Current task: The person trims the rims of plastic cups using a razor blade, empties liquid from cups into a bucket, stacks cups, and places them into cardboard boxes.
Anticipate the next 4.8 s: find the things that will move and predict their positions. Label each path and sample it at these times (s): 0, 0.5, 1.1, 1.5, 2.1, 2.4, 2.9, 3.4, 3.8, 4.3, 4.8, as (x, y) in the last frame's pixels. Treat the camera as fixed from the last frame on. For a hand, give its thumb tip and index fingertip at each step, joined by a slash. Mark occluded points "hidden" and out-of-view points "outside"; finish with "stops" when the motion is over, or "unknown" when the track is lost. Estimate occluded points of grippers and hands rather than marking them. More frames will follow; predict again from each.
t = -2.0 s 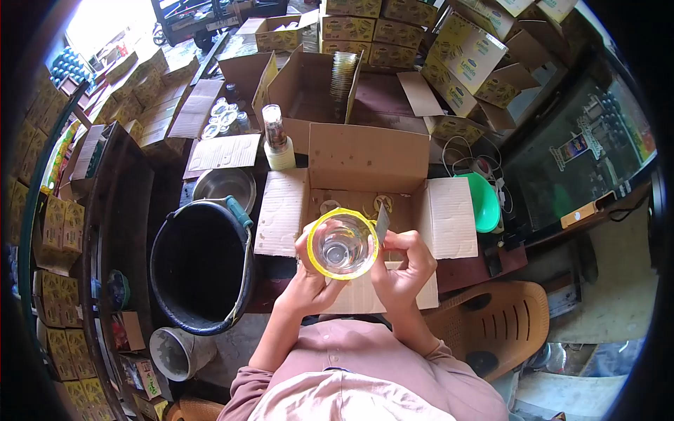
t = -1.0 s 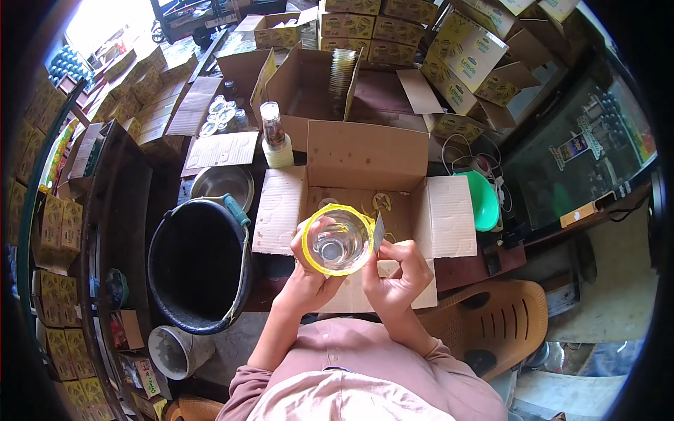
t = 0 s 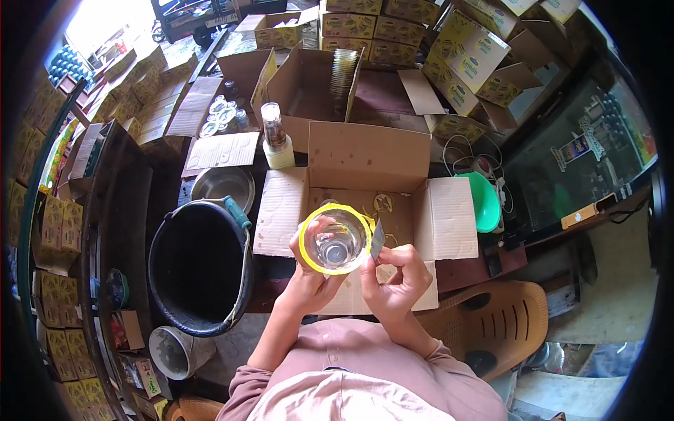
clear plastic cup with yellow rim: (335, 240) (338, 236) (337, 234) (337, 243) (345, 255) (343, 263) (338, 253) (335, 251) (330, 244) (333, 245) (338, 245)
razor blade: (377, 240) (380, 227) (383, 228) (376, 230) (381, 225) (375, 232) (378, 234) (378, 238) stops
left hand: (345, 265)/(314, 221) (346, 262)/(319, 218) (345, 264)/(320, 216) (357, 274)/(326, 221) (353, 287)/(342, 234) (345, 293)/(343, 240) (347, 286)/(339, 230) (349, 282)/(333, 228) (341, 273)/(334, 224) (347, 275)/(336, 225) (354, 275)/(340, 228)
right hand: (364, 258)/(379, 255) (369, 246)/(379, 245) (374, 246)/(385, 243) (372, 249)/(380, 245) (373, 245)/(385, 245) (371, 251)/(381, 247) (371, 250)/(383, 249) (372, 257)/(383, 255) (369, 257)/(383, 251) stops

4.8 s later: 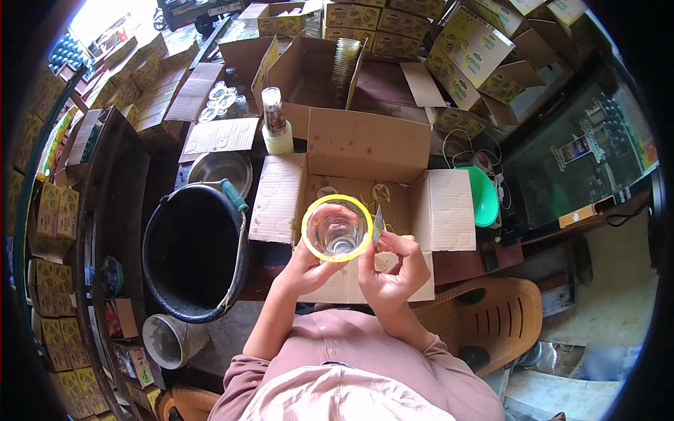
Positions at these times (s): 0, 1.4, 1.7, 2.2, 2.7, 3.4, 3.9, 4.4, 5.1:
razor blade: (378, 225) (376, 224) (372, 222) (371, 221) (372, 217) (365, 217) (373, 215) stops
left hand: (352, 260)/(339, 210) (349, 264)/(338, 212) (345, 260)/(339, 211) (349, 268)/(342, 215) (345, 273)/(343, 222) (342, 247)/(334, 197) (356, 247)/(332, 198) (358, 256)/(341, 208) (346, 263)/(342, 210)

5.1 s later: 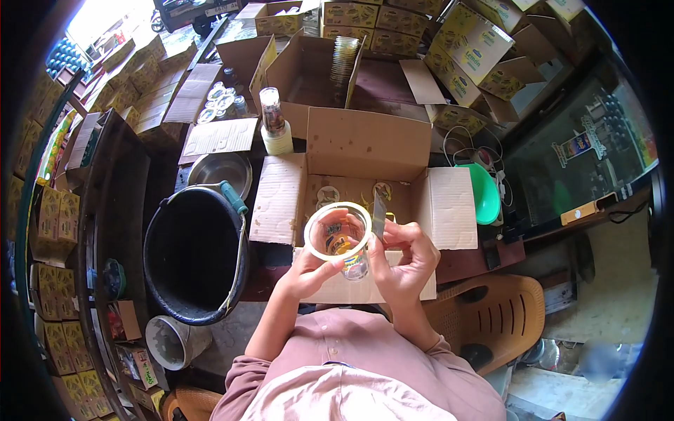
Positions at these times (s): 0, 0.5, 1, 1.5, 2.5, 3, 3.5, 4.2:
left hand: (346, 265)/(342, 211) (346, 275)/(342, 220) (355, 277)/(348, 223) (353, 265)/(334, 212) (359, 269)/(337, 213) (351, 265)/(339, 209) (348, 255)/(330, 204) (356, 267)/(337, 210)

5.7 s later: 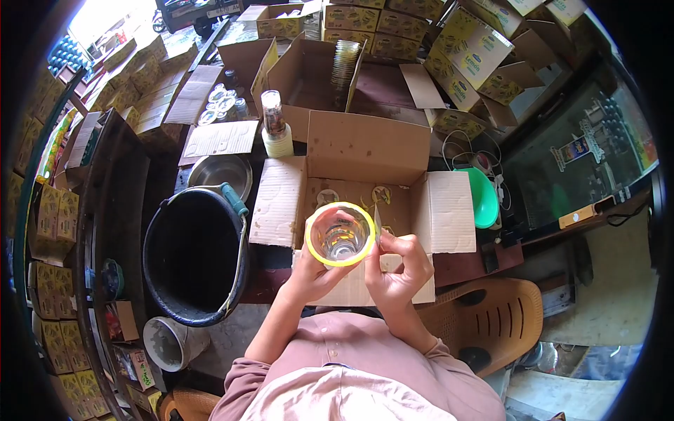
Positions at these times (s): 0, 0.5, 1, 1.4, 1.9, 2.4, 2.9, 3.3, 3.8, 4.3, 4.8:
clear plastic cup with yellow rim: (340, 234) (348, 238) (349, 233) (336, 229) (334, 231) (339, 237) (343, 243) (312, 234) (192, 252) (181, 251) (190, 263)
razor blade: (378, 223) (383, 212) (382, 208) (383, 213) (369, 230) (381, 218) (377, 226) (388, 211) (368, 206) (375, 211) (386, 221)
left hand: (359, 262)/(336, 210) (360, 265)/(345, 211) (361, 262)/(349, 206) (338, 256)/(340, 207) (342, 257)/(335, 205) unknown
right hand: (373, 243)/(381, 236) (376, 234)/(385, 229) (377, 228)/(385, 218) (376, 233)/(387, 223) (366, 242)/(373, 231) (376, 236)/(385, 227) (375, 243)/(381, 234) (382, 229)/(390, 220) (363, 226)/(373, 205) (380, 222)/(374, 199) (386, 224)/(384, 206)

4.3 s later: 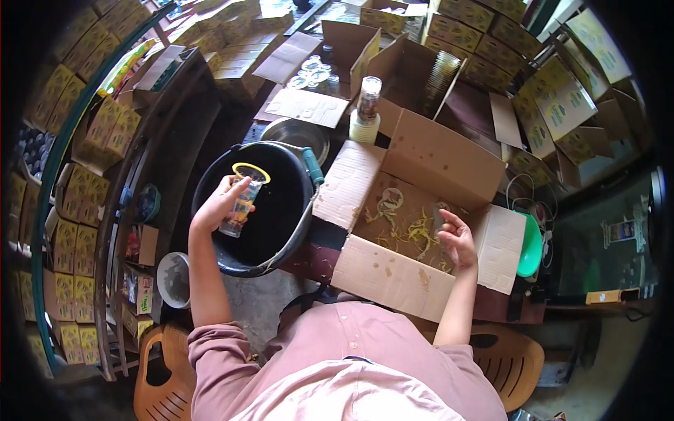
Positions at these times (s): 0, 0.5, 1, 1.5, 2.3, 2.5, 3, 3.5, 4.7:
clear plastic cup with yellow rim: (242, 197) (245, 212) (277, 115) (369, 93) (367, 97) (373, 86) hidden hidden hidden
razor blade: (439, 223) (444, 236) (449, 249) (443, 240) (434, 218) (430, 227) (414, 223) (411, 219) hidden
stack of yellow-rimmed plastic cups: (366, 115) (366, 115) (366, 115) (366, 115) (366, 115) (367, 108) (362, 82) (370, 97) (363, 121)
left hand: (248, 177)/(246, 182) (241, 235)/(231, 211) (267, 125)/(266, 102) (373, 98)/(368, 85) (372, 99)/(378, 84) (382, 96)/(374, 74) (373, 82)/(365, 75) (381, 97)/(372, 86) (374, 122)/(353, 122)
right hand: (441, 235)/(441, 212) (443, 240)/(447, 222) (443, 250)/(449, 234) (442, 250)/(449, 235) (434, 231)/(442, 217) (429, 234)/(436, 220) (416, 232)/(422, 222) (413, 228)/(420, 217) (414, 172)/(419, 167)

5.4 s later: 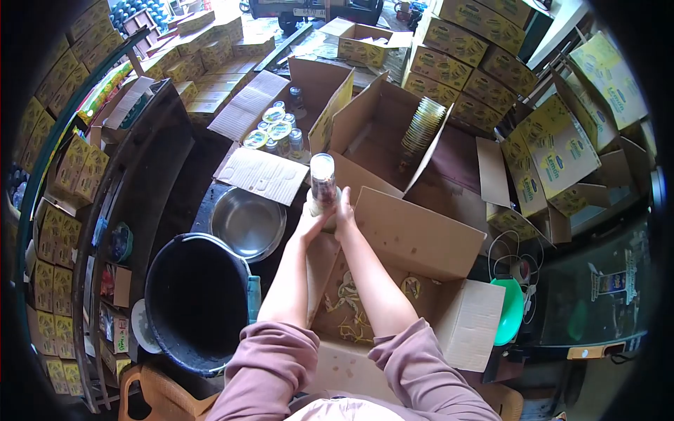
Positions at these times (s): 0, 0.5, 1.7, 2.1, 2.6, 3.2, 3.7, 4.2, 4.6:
stack of yellow-rimmed plastic cups: (323, 189) (328, 175) (351, 245) (336, 265) (335, 273) (327, 278) (327, 283) (336, 293) (339, 264)
left hand: (337, 204)/(328, 188) (335, 195)/(293, 187) (337, 341)/(349, 312) (324, 369)/(333, 332) (317, 378)/(332, 347) (313, 386)/(326, 350) (309, 394)/(325, 357) (314, 396)/(325, 356) (312, 388)/(323, 349)
right hand: (340, 185)/(335, 199) (337, 179)/(309, 183) (401, 344)/(418, 330) (344, 384)/(354, 380) (332, 400)/(347, 391) (321, 415)/(346, 401) outside/(343, 412) outside outside

